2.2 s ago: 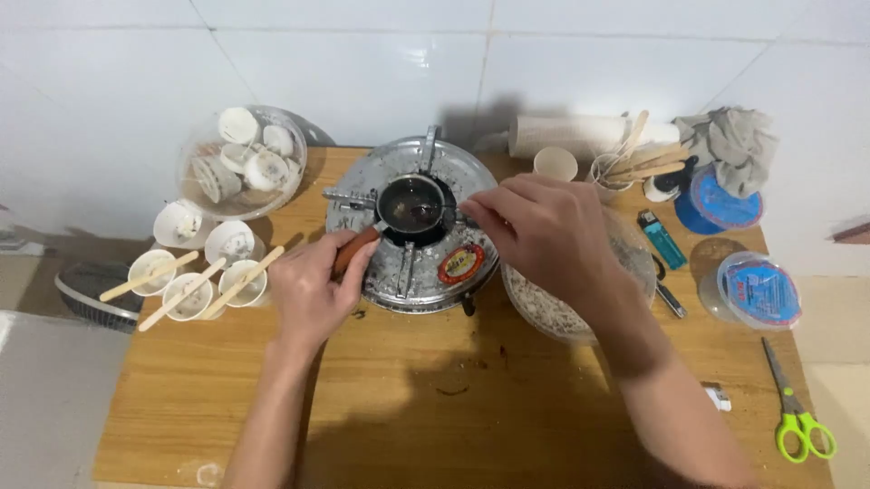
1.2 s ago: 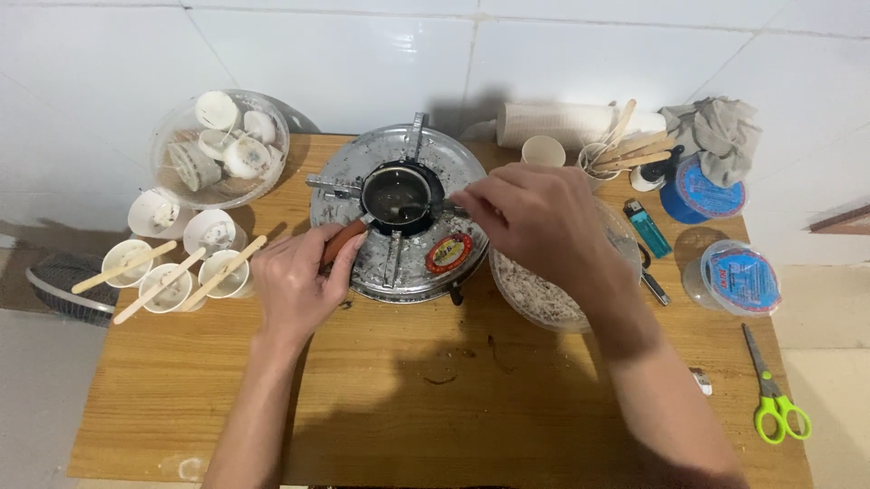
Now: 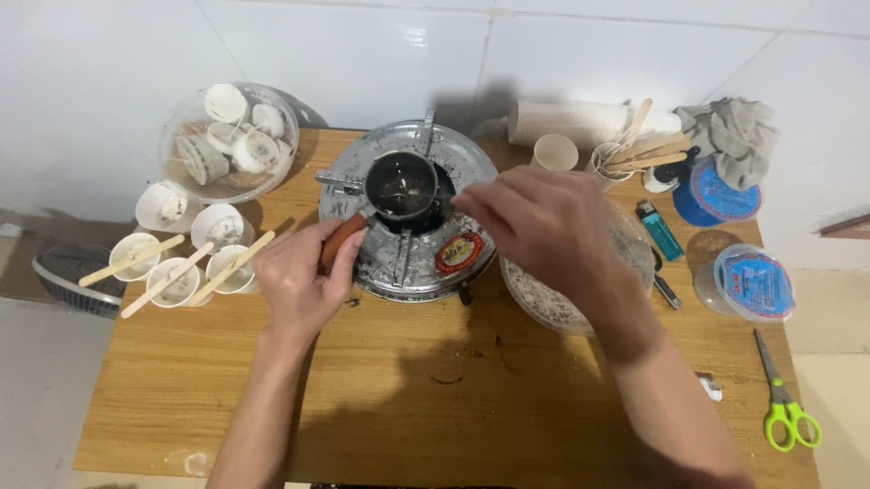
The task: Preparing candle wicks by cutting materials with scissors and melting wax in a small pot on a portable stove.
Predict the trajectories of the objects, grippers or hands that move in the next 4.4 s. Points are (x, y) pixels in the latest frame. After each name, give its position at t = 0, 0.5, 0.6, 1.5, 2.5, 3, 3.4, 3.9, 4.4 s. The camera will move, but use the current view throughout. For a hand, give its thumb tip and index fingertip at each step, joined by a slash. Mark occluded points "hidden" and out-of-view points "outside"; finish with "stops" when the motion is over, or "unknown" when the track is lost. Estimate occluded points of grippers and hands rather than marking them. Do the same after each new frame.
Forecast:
small metal pot with wooden handle: (401, 187) (405, 182) (406, 181) (410, 191) (410, 192) (409, 189) (406, 183) (345, 286) (378, 362)
metal spoon: (432, 197) (425, 190) (425, 190) (438, 194) (445, 193) (451, 186) (448, 194) (442, 283) (436, 361)
left hand: (363, 232)/(346, 228) (367, 227)/(353, 225) (366, 227)/(352, 225) (374, 231)/(358, 231) (377, 235)/(357, 231) (372, 238)/(356, 230) (368, 234)/(352, 228) (311, 364)/(292, 349) (347, 427)/(333, 417)
right hand: (467, 199)/(469, 205) (446, 195)/(448, 193) (444, 196)/(441, 191) (464, 187)/(463, 187) (473, 185)/(478, 191) (482, 179)/(485, 188) (475, 198)/(481, 185) (464, 315)/(501, 197) (452, 313)/(493, 199)

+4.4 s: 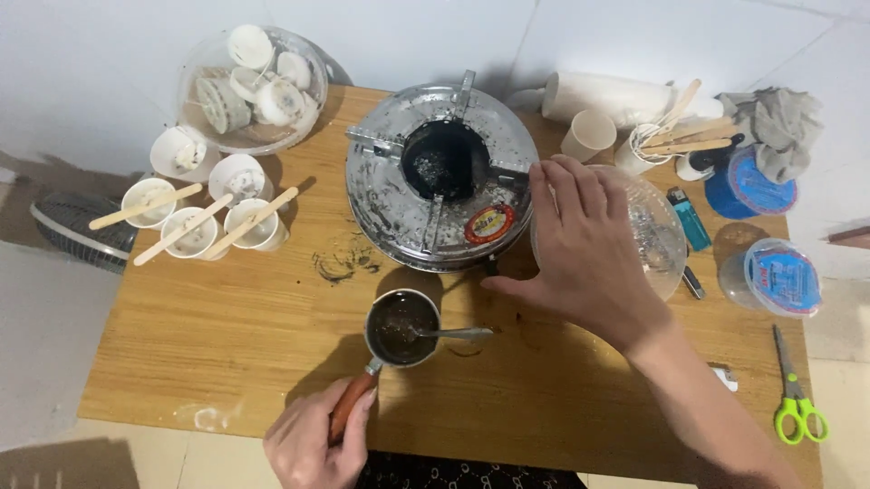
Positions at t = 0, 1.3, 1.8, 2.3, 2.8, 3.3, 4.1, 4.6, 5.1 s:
small metal pot with wooden handle: (402, 329) (437, 323) stops
clear plastic tub of blue gel with peeled lid: (772, 278) (772, 278) (777, 262) (777, 264) (790, 256) (725, 193) (351, 218) (392, 198) (395, 184)
black-handled scissors: (688, 244) (688, 244) (688, 244) hidden hidden hidden hidden hidden (693, 276)
flat metal tweezers: (692, 281) (692, 281) (692, 281) (692, 281) (692, 281) (692, 281) (718, 246) (733, 242) (756, 235)
right hand: (480, 285)/(536, 169) (763, 310)/(849, 246) (827, 259)/(812, 261) outside/(869, 260) outside outside/(810, 46) (711, 286)/(713, 288) (676, 265)/(693, 258) (677, 292)/(708, 295)

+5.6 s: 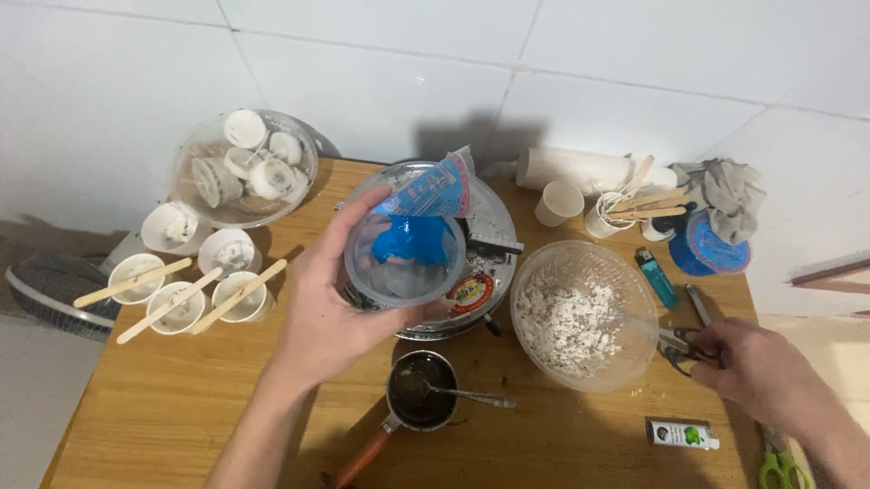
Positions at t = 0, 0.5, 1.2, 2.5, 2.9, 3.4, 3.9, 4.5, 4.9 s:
clear plastic tub of blue gel with peeled lid: (405, 254) (437, 256) (446, 268) (429, 238) (422, 227) (418, 213) (426, 228) (440, 245) (399, 211)
black-handled scissors: (669, 340) (750, 362) (500, 288) (476, 268) (468, 267) (475, 249) (476, 250) (506, 269) (487, 232)
left hand: (442, 312)/(390, 191) (464, 301)/(428, 189) (462, 316)/(440, 200) (453, 286)/(421, 174) (449, 273)/(407, 165) (444, 261)/(400, 149) (448, 271)/(413, 162) (460, 288)/(435, 190) (435, 243)/(388, 145)
right hand: (696, 370)/(701, 355) (719, 429)/(728, 374) (520, 329)/(591, 299) (486, 296)/(537, 276) (473, 289)/(522, 283) (492, 281)/(542, 273) (498, 290)/(551, 254) (537, 310)/(592, 293) (524, 267)/(585, 267)

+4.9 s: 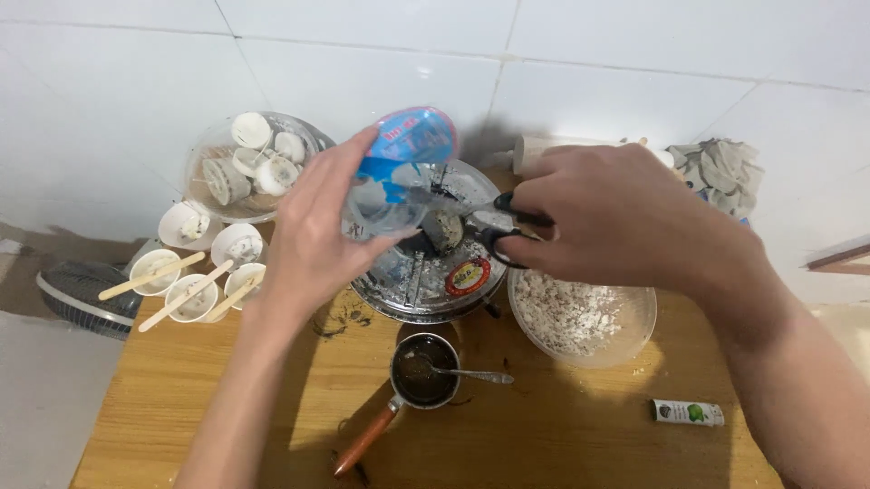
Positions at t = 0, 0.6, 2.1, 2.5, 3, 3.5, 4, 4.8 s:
clear plastic tub of blue gel with peeled lid: (387, 197) (369, 204) (417, 204) (406, 196) (361, 190) (383, 177) (390, 178) (376, 175)
black-handled scissors: (470, 213) (488, 214) (466, 207) (457, 198) (415, 180) (432, 166) (434, 164) (420, 156)
left hand: (424, 228)/(373, 134) (408, 237)/(337, 146) (455, 238)/(391, 156) (447, 229)/(377, 149) (407, 222)/(331, 144) (424, 203)/(346, 139) (430, 198)/(347, 146) (417, 189)/(332, 142)
right hand: (509, 246)/(567, 243) (528, 247)/(589, 246) (489, 234)/(523, 216) (486, 214)/(505, 179) (552, 229)/(567, 240) (530, 332)/(564, 284) (427, 324)/(516, 353) (491, 311)/(541, 312)

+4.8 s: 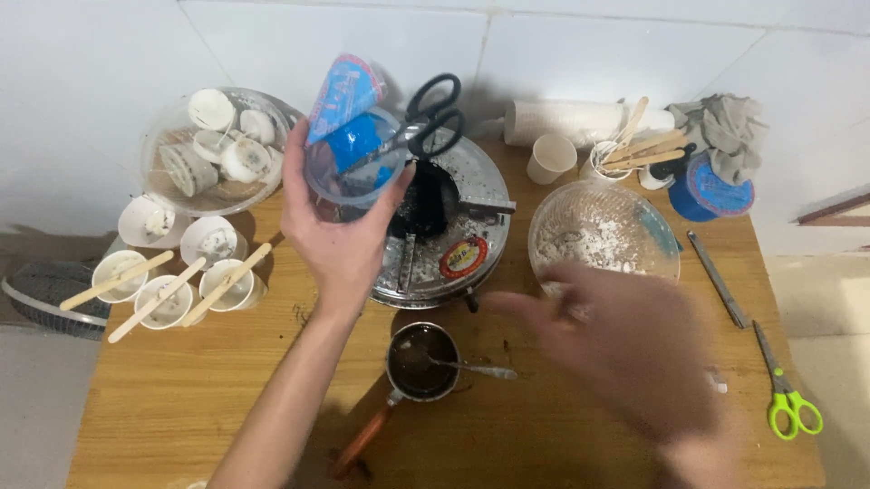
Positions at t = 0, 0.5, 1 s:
clear plastic tub of blue gel with peeled lid: (356, 158) (325, 154) (343, 194)
black-handled scissors: (405, 133) (383, 136) (398, 183)
left hand: (404, 171)/(302, 121) (378, 174)/(272, 109) (388, 218)/(306, 143)

